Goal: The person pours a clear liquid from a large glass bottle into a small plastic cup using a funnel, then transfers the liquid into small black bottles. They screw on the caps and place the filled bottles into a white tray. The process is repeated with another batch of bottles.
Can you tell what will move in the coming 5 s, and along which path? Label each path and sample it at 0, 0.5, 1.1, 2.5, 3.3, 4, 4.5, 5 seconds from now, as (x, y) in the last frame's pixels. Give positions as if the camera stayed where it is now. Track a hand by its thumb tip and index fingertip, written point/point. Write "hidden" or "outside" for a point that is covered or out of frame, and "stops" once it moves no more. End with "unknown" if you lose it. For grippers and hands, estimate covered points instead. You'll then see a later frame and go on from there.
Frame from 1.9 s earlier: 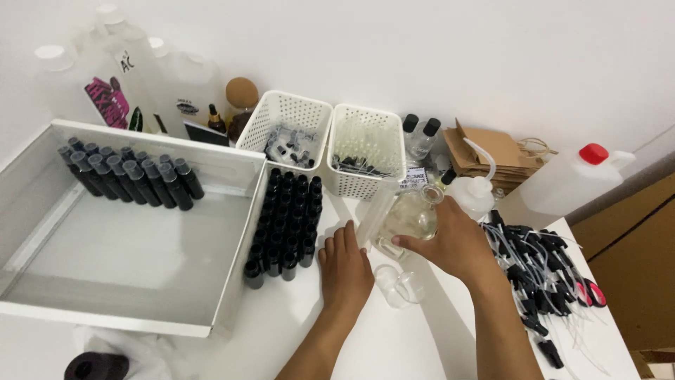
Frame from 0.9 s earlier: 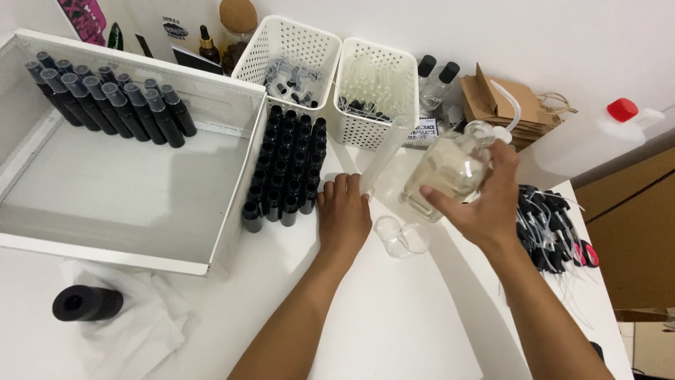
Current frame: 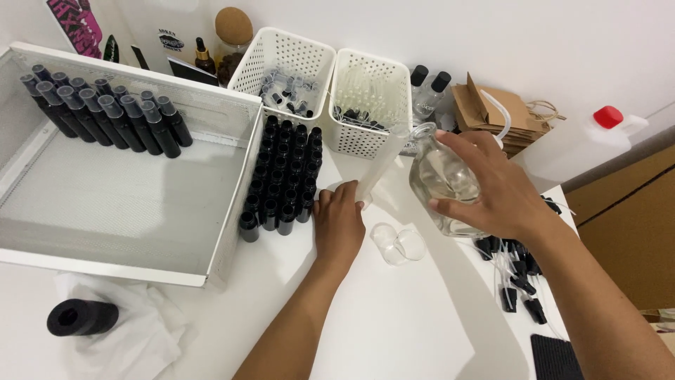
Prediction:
large clear glass bottle: (445, 182) (448, 183) (453, 178) (458, 177) stops
right hand: (434, 208)/(438, 135) (438, 205)/(433, 136) (444, 200)/(431, 130) stops

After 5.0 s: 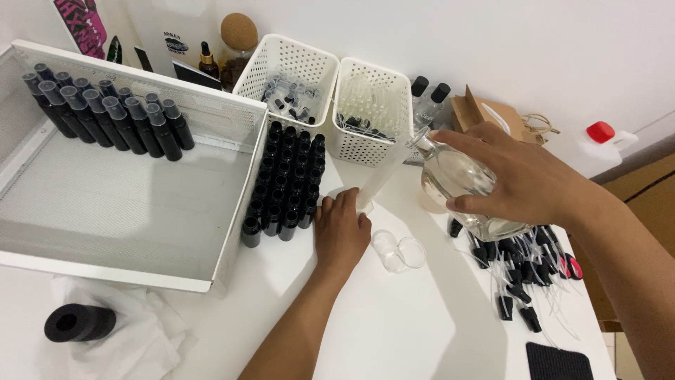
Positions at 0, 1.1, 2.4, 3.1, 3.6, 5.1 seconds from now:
large clear glass bottle: (462, 185) (430, 188) (414, 177) stops
plastic squeeze bottle with curved spout: hidden (480, 169) (480, 169) (479, 173) (511, 190) (501, 205)
right hand: (451, 207)/(434, 134) (418, 209)/(439, 153) (468, 168)/(491, 159) (445, 192)/(485, 167) (484, 213)/(515, 162) (486, 222)/(494, 182)

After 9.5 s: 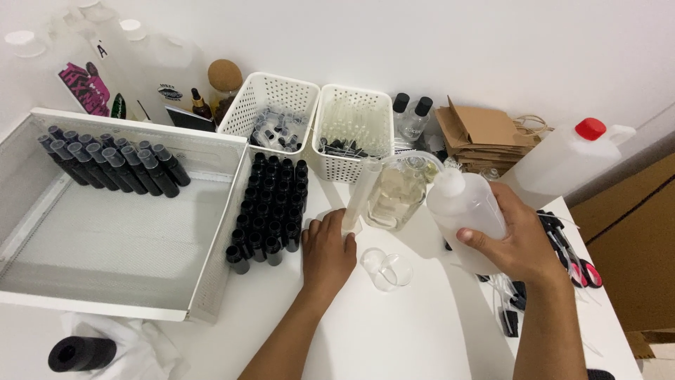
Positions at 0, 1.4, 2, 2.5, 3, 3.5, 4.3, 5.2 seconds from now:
plastic squeeze bottle with curved spout: (466, 218) (442, 186) stops
clear plastic graduated cylinder: (360, 196) (360, 196) (360, 196) (360, 196) (393, 193) (450, 246) (444, 235) (449, 230)
small clear beaker: (386, 270) (386, 270) (384, 244) (318, 226) (337, 226) (373, 233) stops
left hand: (349, 236)/(345, 213) (338, 241)/(341, 207) (394, 281)/(370, 226) (336, 236)/(301, 208) (347, 248)/(318, 212) (380, 252)/(362, 215) (383, 253)/(368, 216) (382, 253)/(368, 217)
right hand: (461, 231)/(472, 188) (459, 231)/(460, 201) (376, 250)/(392, 209) (361, 196)/(397, 159) (390, 193)/(408, 190) (444, 232)/(431, 225) (426, 233)/(424, 219) (430, 237)/(428, 216)

